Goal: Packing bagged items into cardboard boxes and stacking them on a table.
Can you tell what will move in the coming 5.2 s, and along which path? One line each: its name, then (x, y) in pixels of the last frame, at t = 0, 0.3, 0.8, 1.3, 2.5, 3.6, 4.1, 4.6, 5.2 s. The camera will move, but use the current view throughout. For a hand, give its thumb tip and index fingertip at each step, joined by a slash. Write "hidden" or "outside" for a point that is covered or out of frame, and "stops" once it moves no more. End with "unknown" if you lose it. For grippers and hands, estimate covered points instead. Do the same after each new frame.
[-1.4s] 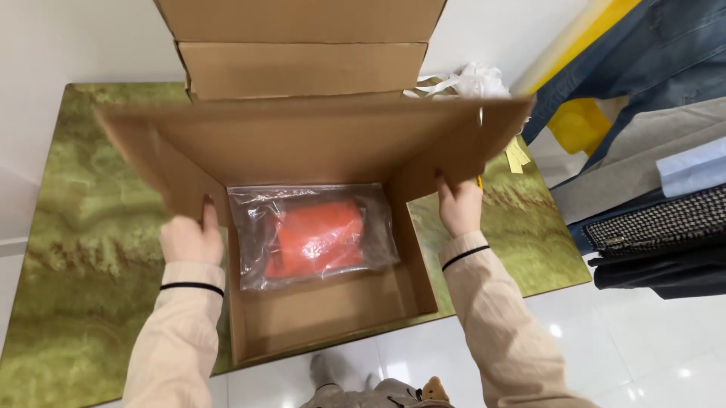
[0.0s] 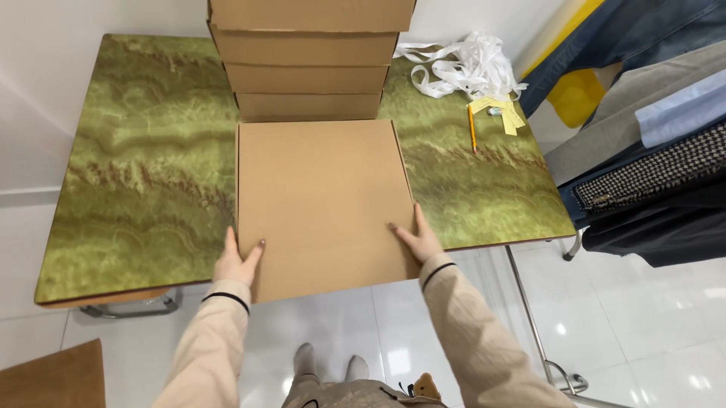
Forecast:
brown cardboard mailer box: (326, 207) (325, 208) (329, 184) (327, 157) (324, 167) (336, 199) (343, 215) (350, 263) (350, 327)
left hand: (260, 243)/(229, 229) (264, 243)/(228, 224) (164, 150)/(186, 153) (200, 130)/(197, 139) (219, 163)/(184, 132) (275, 243)/(253, 236) (272, 257)/(256, 253) (276, 304)/(258, 300) (258, 366)/(250, 346)
right hand: (396, 227)/(420, 203) (388, 224)/(415, 199) (503, 136)/(459, 134) (458, 126)/(452, 135) (433, 155)/(450, 121) (405, 218)/(423, 208) (411, 238)/(418, 235) (423, 286)/(432, 270) (451, 370)/(456, 335)

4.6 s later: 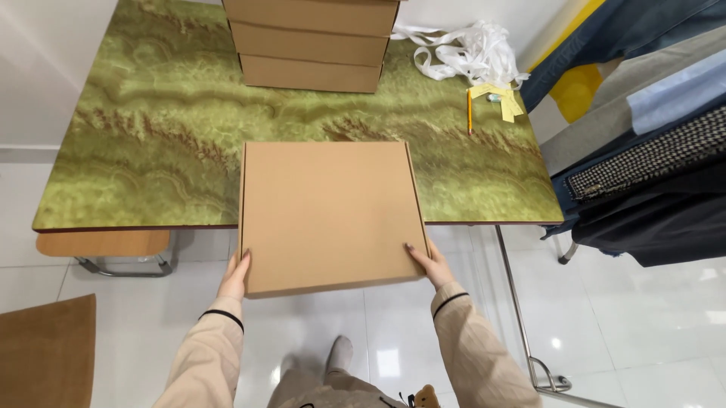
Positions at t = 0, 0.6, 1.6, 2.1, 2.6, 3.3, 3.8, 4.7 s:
brown cardboard mailer box: (331, 215) (323, 267) outside hidden hidden hidden hidden hidden
left hand: (255, 244)/(241, 244) (231, 293)/(227, 281) unknown
right hand: (398, 241)/(410, 231) (414, 313)/(425, 287) outside unknown

